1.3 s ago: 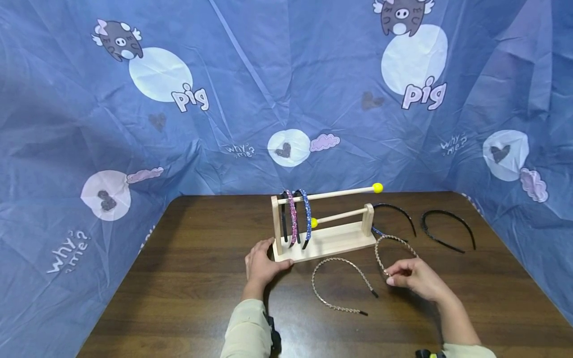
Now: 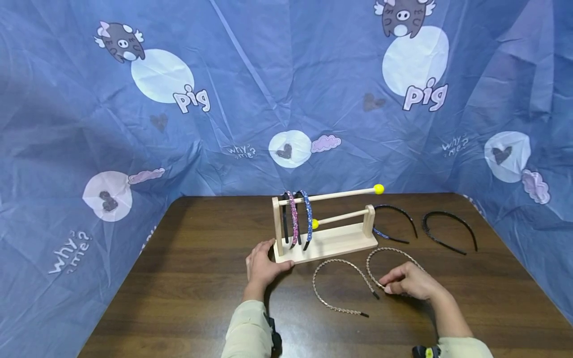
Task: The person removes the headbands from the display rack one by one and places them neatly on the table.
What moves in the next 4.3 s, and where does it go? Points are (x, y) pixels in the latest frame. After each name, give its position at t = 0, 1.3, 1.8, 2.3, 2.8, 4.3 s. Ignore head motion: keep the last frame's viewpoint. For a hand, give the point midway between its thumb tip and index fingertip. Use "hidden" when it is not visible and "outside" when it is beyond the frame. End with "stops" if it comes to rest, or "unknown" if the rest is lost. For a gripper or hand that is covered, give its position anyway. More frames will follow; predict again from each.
blue patterned headband: (309, 208) (309, 208) (309, 208) (309, 208) (312, 208) (332, 178)
right hand: (375, 281) (330, 248) (313, 241) (302, 236) (304, 235) (331, 210)

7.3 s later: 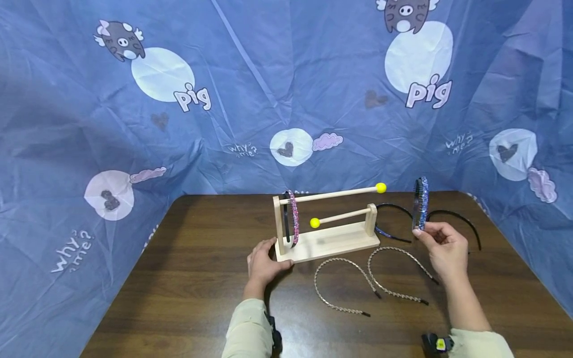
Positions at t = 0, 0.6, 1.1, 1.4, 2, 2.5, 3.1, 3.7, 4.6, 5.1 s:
blue patterned headband: (424, 193) (428, 206) (433, 217) (431, 226) (437, 246) (439, 248) stops
right hand: (409, 226) (420, 243) (427, 256) (432, 265) (439, 279) (439, 279) (438, 277) (413, 259) (357, 245) (318, 241)

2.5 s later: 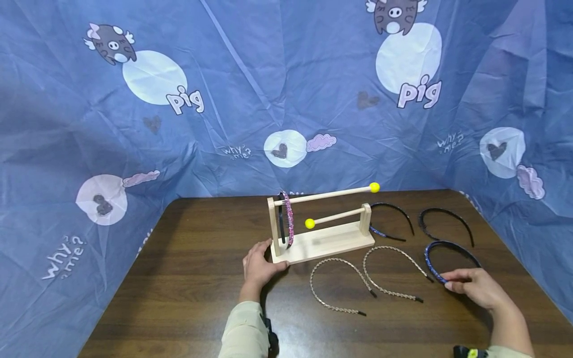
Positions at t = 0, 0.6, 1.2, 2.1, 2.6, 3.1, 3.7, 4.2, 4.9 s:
pink patterned headband: (289, 209) (289, 209) (289, 209) (289, 209) (289, 209) (290, 208) (293, 203) (306, 185) (331, 176)
right hand: (433, 277) (432, 274) (407, 257) (351, 245) (313, 242) (290, 235) (291, 233) (304, 221) (327, 213)

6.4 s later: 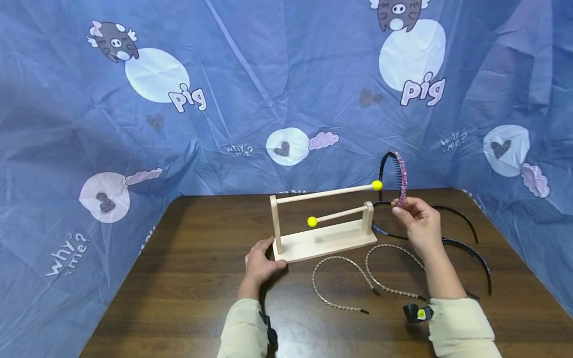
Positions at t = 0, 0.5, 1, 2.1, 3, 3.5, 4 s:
pink patterned headband: (401, 167) (409, 179) (425, 200) (467, 228) (508, 256) (505, 268) hidden
right hand: (387, 205) (394, 220) (407, 234) (451, 260) (486, 281) (486, 289) unknown

